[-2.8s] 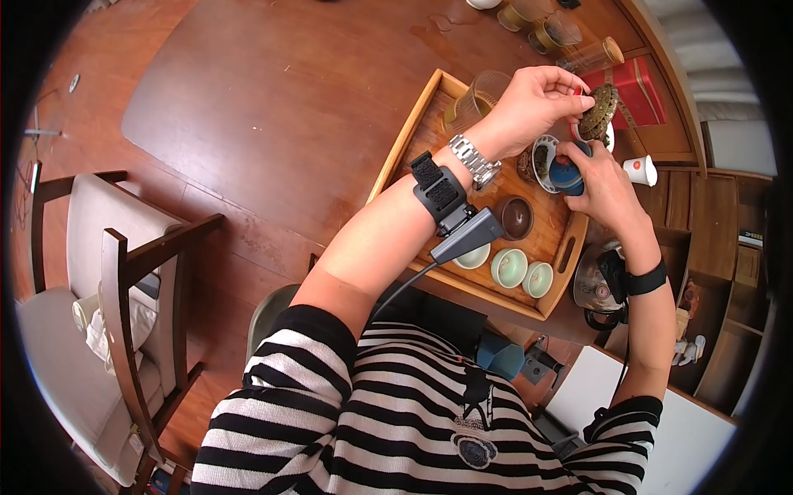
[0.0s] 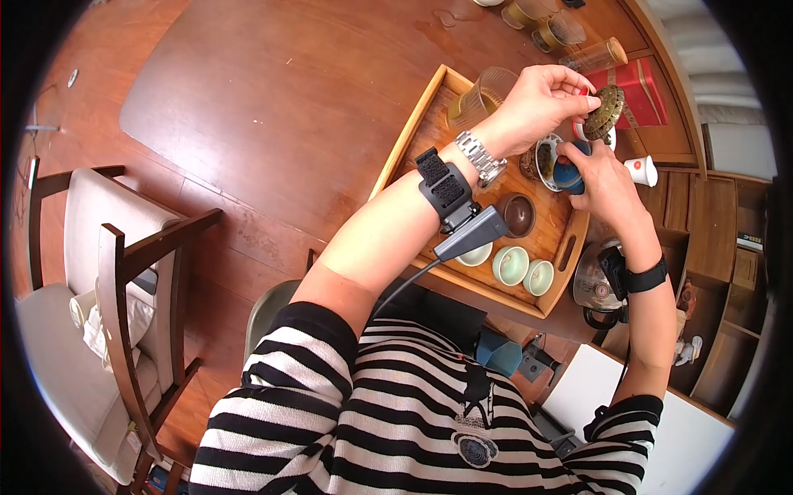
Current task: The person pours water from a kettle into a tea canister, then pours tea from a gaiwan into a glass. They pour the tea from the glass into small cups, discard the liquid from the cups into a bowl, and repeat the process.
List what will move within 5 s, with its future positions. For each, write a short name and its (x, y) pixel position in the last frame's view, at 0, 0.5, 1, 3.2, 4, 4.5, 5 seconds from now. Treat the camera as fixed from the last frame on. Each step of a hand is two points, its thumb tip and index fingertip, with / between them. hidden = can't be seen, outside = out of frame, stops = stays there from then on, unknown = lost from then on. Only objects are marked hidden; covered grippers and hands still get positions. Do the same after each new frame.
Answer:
gold patterned gaiwan lid with red knob: hidden hidden hidden (603, 115) (607, 127) (606, 162) (589, 163)
blue ceramic teapot: (570, 170) (570, 170) (570, 170) (578, 170) (591, 173) (604, 199) (591, 195)
right hand: (586, 197)/(566, 150) (585, 195)/(566, 151) (584, 196)/(565, 151) (593, 190)/(572, 144) (589, 197)/(594, 147) (595, 204)/(623, 183) (585, 202)/(610, 186)

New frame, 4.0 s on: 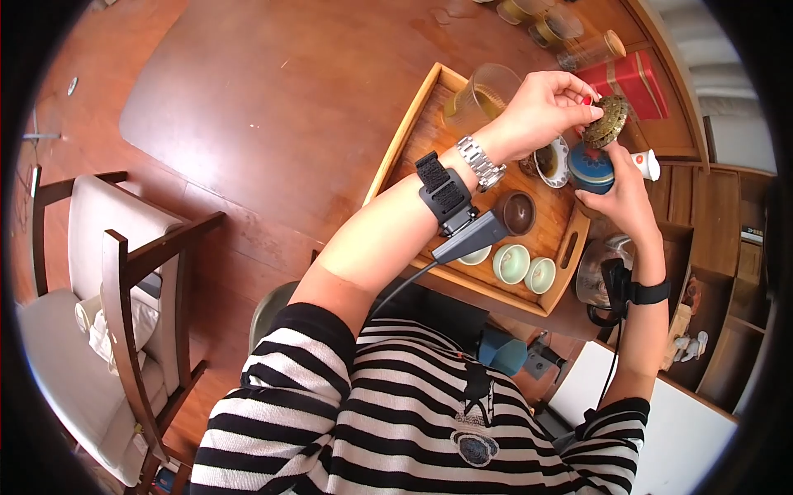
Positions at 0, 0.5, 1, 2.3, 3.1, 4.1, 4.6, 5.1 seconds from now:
gold patterned gaiwan lid with red knob: (605, 121) (605, 157) (588, 159) (565, 165) (569, 162) (555, 158) stops
blue ceramic teapot: (591, 168) (601, 194) (586, 188) (571, 188) (582, 199) stops
left hand: (599, 114)/(597, 103) (595, 155)/(594, 137) (581, 158)/(579, 142) (564, 164)/(564, 147) (496, 50)/(481, 36) (486, 59)/(475, 55) stops
right hand: (589, 193)/(593, 143) (596, 200)/(624, 178) (587, 198)/(612, 181) (581, 218)/(616, 191) (567, 184)/(587, 166) (552, 150)/(567, 154) (546, 150)/(559, 150) (526, 169)/(562, 146)

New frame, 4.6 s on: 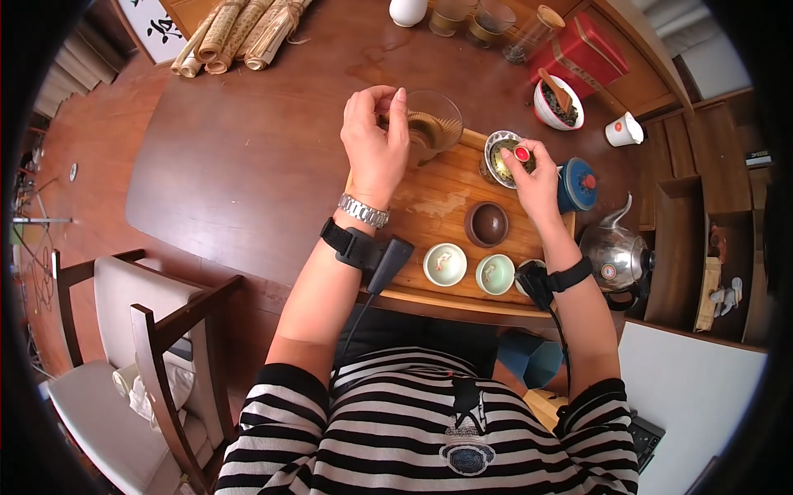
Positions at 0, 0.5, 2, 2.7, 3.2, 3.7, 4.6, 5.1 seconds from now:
gold patterned gaiwan lid with red knob: (512, 157) (511, 160) (481, 112) (468, 112) (456, 112) (445, 112) hidden hidden
white patterned gaiwan bowl: (503, 162) (505, 161) (475, 116) (466, 113) (457, 113) (450, 109) (442, 95) (440, 95)
right hand: (502, 153)/(517, 149) (487, 178)/(517, 144) (479, 143)/(476, 84) (481, 143)/(462, 89) (478, 140)/(445, 89) (464, 119)/(437, 91) (447, 111)/(434, 95) (448, 112)/(434, 94)

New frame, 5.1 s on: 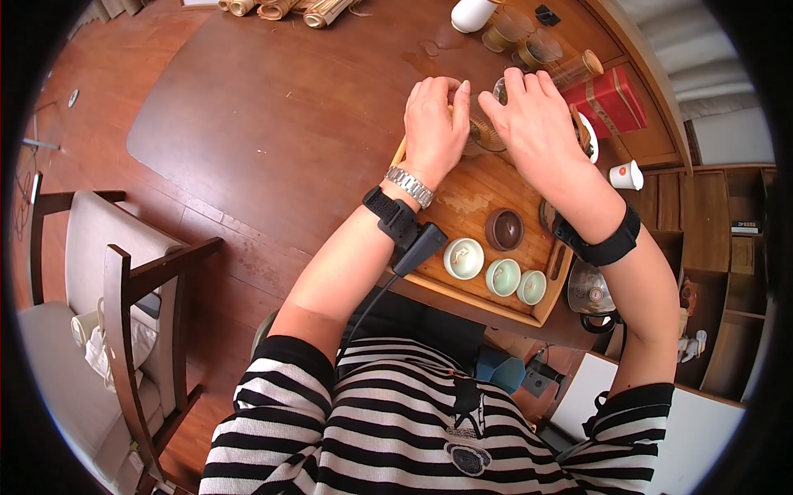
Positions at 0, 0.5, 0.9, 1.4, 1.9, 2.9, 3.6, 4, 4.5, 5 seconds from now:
gold patterned gaiwan lid with red knob: hidden hidden (518, 120) (541, 157) (536, 171) (541, 180) stops
white patterned gaiwan bowl: (507, 103) (508, 104) (515, 119) (536, 158) (530, 172) (537, 182) stops
ribbed glass pitcher: (481, 129) (481, 128) (480, 128) (483, 127) (483, 126) (484, 126) (471, 126) (487, 182) (465, 223) (463, 233)
left hand: (466, 87)/(456, 90) (466, 86)/(457, 91) (466, 86)/(456, 90) (467, 88)/(458, 94) (494, 105)/(460, 85) (505, 140)/(464, 83) (479, 155)/(474, 108) (478, 206)/(500, 154) (450, 225)/(491, 195) (443, 230)/(488, 208)
right hand: (509, 119)/(503, 101) (511, 121)/(503, 100) (525, 144)/(516, 99) (522, 178)/(543, 144) (513, 186)/(538, 162) (573, 262)/(595, 237) (560, 281)/(577, 276) stops

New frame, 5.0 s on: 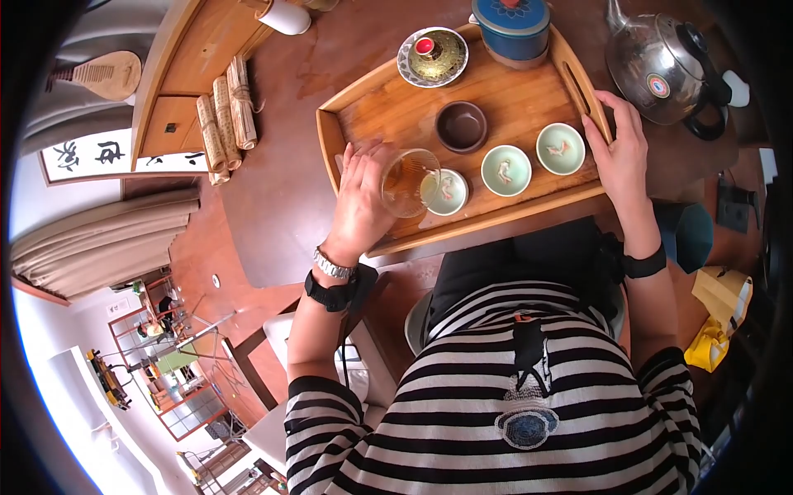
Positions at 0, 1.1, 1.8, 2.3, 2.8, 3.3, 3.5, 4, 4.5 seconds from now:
ribbed glass pitcher: (408, 182) (410, 184) (442, 170) (462, 169) (467, 169) (472, 167) (483, 160) (523, 144) (534, 136)
left hand: (399, 192)/(395, 149) (399, 194)/(395, 150) (441, 188)/(424, 133) (451, 186)/(448, 131) (447, 185)/(453, 130) (449, 187)/(458, 128) (464, 183)/(469, 119) (508, 164)/(516, 98) (511, 154)/(538, 97)

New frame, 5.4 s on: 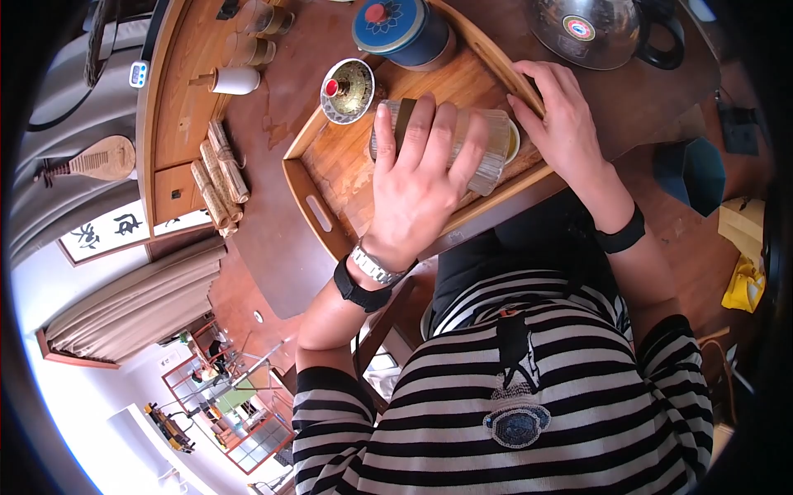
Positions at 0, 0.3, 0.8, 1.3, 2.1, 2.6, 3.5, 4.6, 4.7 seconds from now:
ribbed glass pitcher: (446, 144) (396, 137) (289, 171) (288, 153) stops
small pale green teacup: (507, 141) (507, 141) (507, 141) (507, 141) (507, 141) (507, 141) (496, 133) (384, 135) (381, 138)
left hand: (452, 157)/(474, 116) (421, 165)/(373, 105) (308, 169)/(272, 159) (312, 148)/(276, 145) (251, 190)/(272, 195) (252, 188)/(273, 200) (258, 183)/(276, 194) (259, 183)/(279, 178) (258, 183)/(278, 179)
right hand: (519, 98)/(520, 67) (518, 97)/(519, 66) (516, 95)/(517, 65) (520, 89)/(519, 60) (522, 87)/(521, 67) (518, 92)/(518, 72) (500, 163)/(490, 95) (408, 151)/(353, 123) (406, 149)/(346, 128)

